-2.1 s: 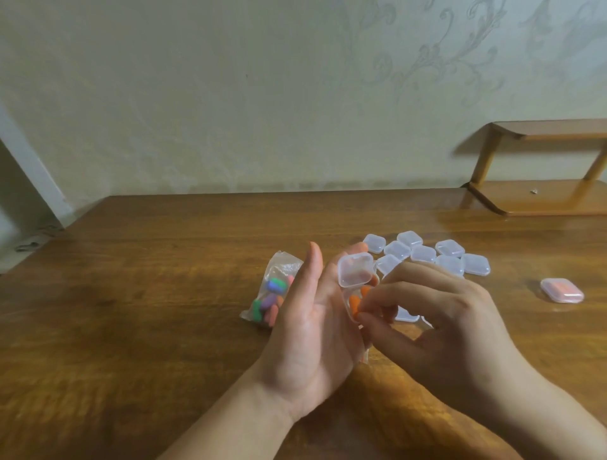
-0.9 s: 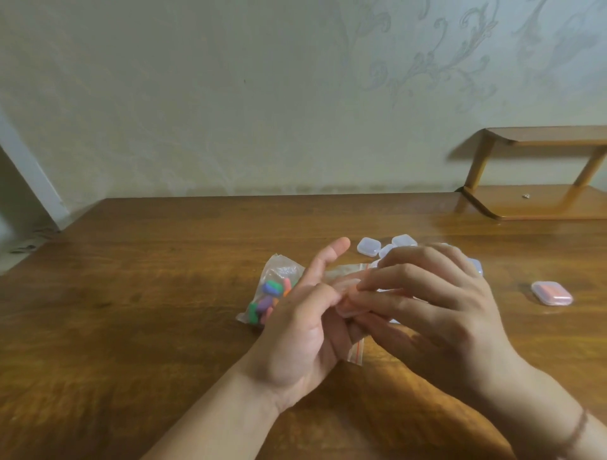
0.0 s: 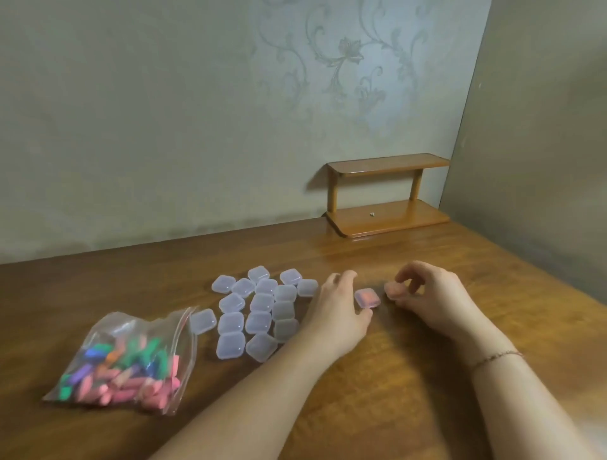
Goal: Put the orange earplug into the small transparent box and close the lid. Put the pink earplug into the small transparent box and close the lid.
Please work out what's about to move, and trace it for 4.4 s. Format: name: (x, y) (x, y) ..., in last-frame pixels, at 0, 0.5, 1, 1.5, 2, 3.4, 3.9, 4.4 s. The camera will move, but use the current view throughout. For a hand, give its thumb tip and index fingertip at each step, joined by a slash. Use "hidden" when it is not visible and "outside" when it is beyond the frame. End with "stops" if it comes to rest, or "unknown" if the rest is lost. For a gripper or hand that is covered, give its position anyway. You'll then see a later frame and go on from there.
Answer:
small transparent box: (230, 345) (230, 345) (230, 345) (231, 347) (139, 319) (93, 321) (28, 333) (47, 334)
left hand: (371, 303)/(356, 265) (381, 304)/(368, 265) (128, 336)/(132, 327) (111, 327)/(118, 324) (105, 337)/(146, 306) (91, 332)/(119, 326) (47, 311)/(54, 314) (34, 308)/(66, 314)
right hand: (391, 295)/(394, 281) (390, 293)/(395, 269) (246, 343)/(248, 331) (226, 374)/(221, 354) (112, 344)/(124, 316) (164, 310)/(163, 301) (178, 357)/(169, 358) (158, 339)/(166, 316)

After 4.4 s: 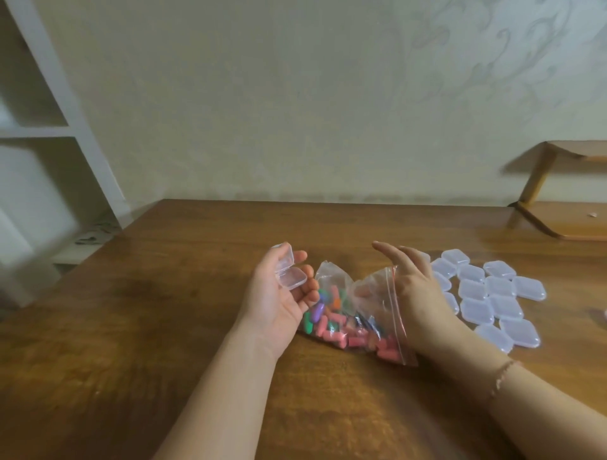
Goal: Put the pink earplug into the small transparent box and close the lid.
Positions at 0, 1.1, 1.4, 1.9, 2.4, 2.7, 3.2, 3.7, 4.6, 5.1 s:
small transparent box: (289, 268) (294, 272) (294, 271) (363, 285) (365, 288) (343, 278) (289, 264) (296, 267) (298, 268) (297, 261)
orange earplug: hidden hidden hidden (389, 289) (360, 307) (351, 290) (293, 275) (297, 278) (299, 279) (305, 272)
zip bag of colorful earplugs: (353, 316) (350, 318) (357, 318) (401, 330) (401, 330) (401, 330) (401, 330) (348, 315) (349, 316) (316, 304)
left hand: (292, 244)/(309, 256) (297, 245)/(316, 258) (296, 245)/(316, 258) (359, 246)/(390, 281) (357, 244)/(396, 285) (336, 241)/(367, 273) (275, 235)/(307, 255) (281, 238)/(313, 261) (283, 239)/(313, 263) (284, 231)/(317, 255)
right hand: (373, 299)/(375, 279) (368, 283)/(349, 266) (356, 300)/(359, 283) (397, 296)/(395, 291) (369, 314)/(360, 310) (421, 276)/(408, 268) (392, 312)/(379, 318) (371, 288)/(338, 279) (363, 278)/(339, 274) (411, 315)/(411, 315)

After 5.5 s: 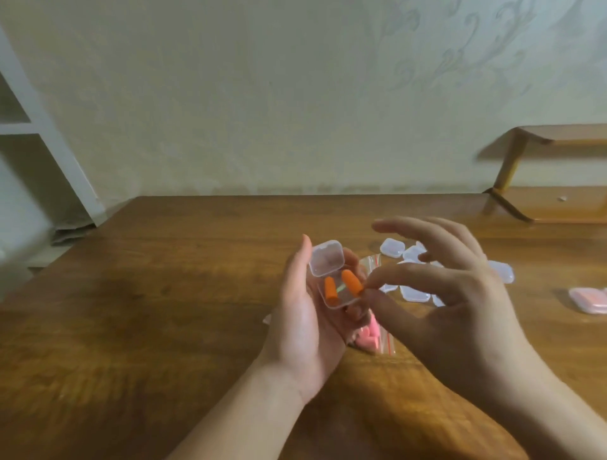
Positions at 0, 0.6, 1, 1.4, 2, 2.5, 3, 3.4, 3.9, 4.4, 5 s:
small transparent box: (333, 275) (348, 284) (380, 307) (419, 322) (467, 288) outside outside outside outside hidden hidden
small transparent box: (467, 324) (467, 324) (467, 324) (467, 324) (467, 324) (467, 324) (467, 324) (461, 323) (453, 322) (376, 279) (387, 277)
orange earplug: (331, 289) (345, 298) (368, 292) (391, 286) (425, 278) hidden hidden hidden hidden hidden hidden
orange earplug: (352, 282) (358, 295) (381, 291) (404, 286) (439, 280) hidden hidden hidden hidden hidden hidden
left hand: (312, 237)/(359, 267) (338, 248)/(385, 278) (374, 316)/(384, 257) (402, 324)/(389, 271) (438, 292)/(429, 255) outside outside (587, 320)/outside (343, 270)/(360, 266) (367, 260)/(393, 268) (400, 295)/(388, 268)
right hand: (362, 290)/(360, 289) (361, 304)/(365, 307) (379, 337)/(373, 287) (398, 331)/(396, 291) (432, 296)/(434, 257) outside outside outside (438, 339)/(460, 325) (385, 298)/(384, 279) (402, 289)/(406, 291)

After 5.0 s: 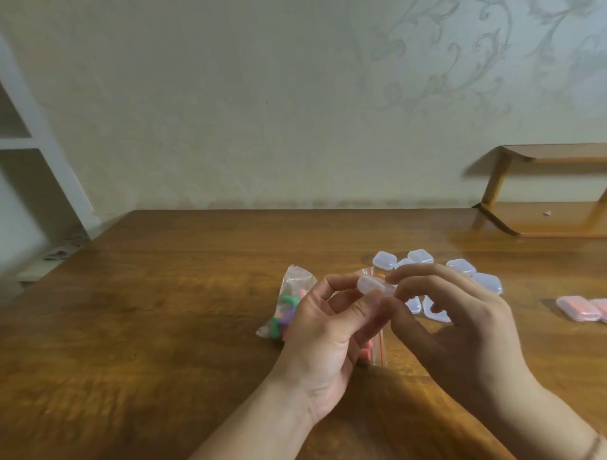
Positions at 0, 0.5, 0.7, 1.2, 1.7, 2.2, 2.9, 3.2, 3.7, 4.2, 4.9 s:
small transparent box: (376, 286) (371, 282) (390, 284) (252, 257) (288, 275) (299, 279) (306, 291) (331, 285) (325, 296) (320, 280) (283, 278)
pale pink earplug: hidden hidden hidden hidden hidden hidden hidden hidden (320, 318) (302, 305) (281, 290)
zip bag of colorful earplugs: (292, 305) (292, 305) (292, 305) (292, 305) (292, 305) (327, 326) (332, 338) stops
left hand: (388, 304)/(377, 278) (393, 295)/(376, 276) (400, 304)/(390, 273) (266, 244)/(267, 235) (288, 256)/(298, 257) (296, 257)/(315, 259) (303, 262)/(319, 241) (320, 256)/(343, 239) (324, 256)/(337, 241) (320, 262)/(343, 271) (280, 248)/(292, 258)
right hand: (389, 298)/(394, 300) (382, 284)/(389, 294) (402, 264)/(406, 274) (399, 290)/(399, 289) (334, 332)/(345, 321) (337, 334)/(352, 335) (365, 313)/(365, 305) (342, 319)/(342, 309) (325, 336)/(325, 326) (332, 326)/(322, 304) (357, 333)/(361, 325)

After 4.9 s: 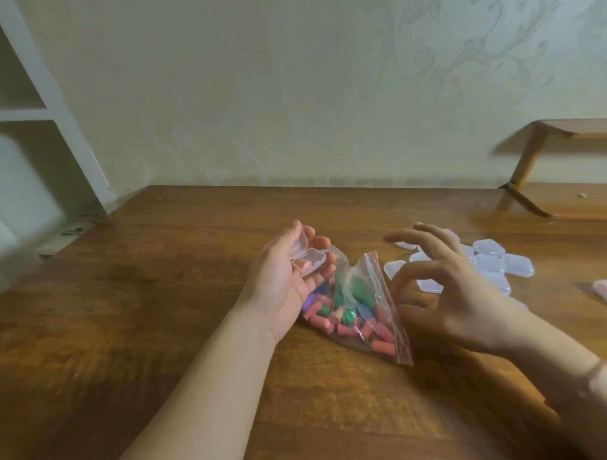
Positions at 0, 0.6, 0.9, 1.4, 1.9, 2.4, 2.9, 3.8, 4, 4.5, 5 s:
small transparent box: (305, 254) (306, 251) (312, 256) (314, 256) (355, 273) (361, 272) (377, 257) outside outside outside outside
pale pink earplug: (305, 265) (310, 266) (312, 266) (313, 268) (351, 280) (356, 287) hidden hidden hidden hidden hidden
pale pink earplug: hidden hidden hidden hidden (393, 259) (370, 282) hidden hidden hidden hidden hidden
zip bag of colorful earplugs: (353, 309) (346, 305) (346, 308) (346, 307) (382, 321) stops
left hand: (305, 221)/(317, 232) (303, 222)/(318, 232) (306, 222)/(323, 233) (309, 222)/(327, 235) (351, 228)/(375, 253) (347, 230)/(388, 256) (388, 271)/(376, 241) outside outside outside (397, 255)/(414, 248)
right hand: (385, 310)/(389, 302) (334, 311)/(335, 302) (332, 326)/(341, 308) (336, 316)/(343, 303) (384, 271)/(375, 239) (377, 277)/(360, 269) (391, 268)/(389, 250) outside outside outside (497, 319)/(527, 305)

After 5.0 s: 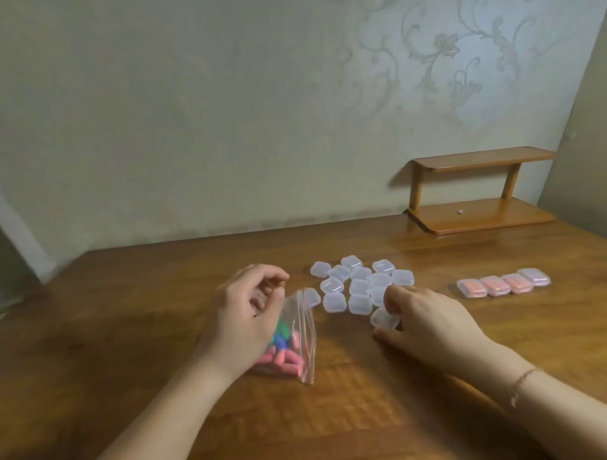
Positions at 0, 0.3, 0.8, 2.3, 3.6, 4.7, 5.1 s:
small transparent box: (384, 319) (269, 298) (263, 298) (226, 274) (262, 304) (250, 300) (252, 305)
pink earplug: hidden hidden hidden hidden (292, 303) (249, 311) (245, 318)
left hand: (280, 286)/(289, 280) (250, 288)/(286, 301) (242, 299)/(265, 287) (224, 282)/(237, 270) (242, 296)/(268, 294) (230, 291)/(259, 292) (234, 295)/(259, 295)
right hand: (369, 325)/(388, 309) (268, 308)/(262, 287) (285, 310)/(282, 298) (305, 291)/(303, 295) (289, 312)/(288, 308) (316, 346)/(314, 352) (274, 376)/(298, 374)

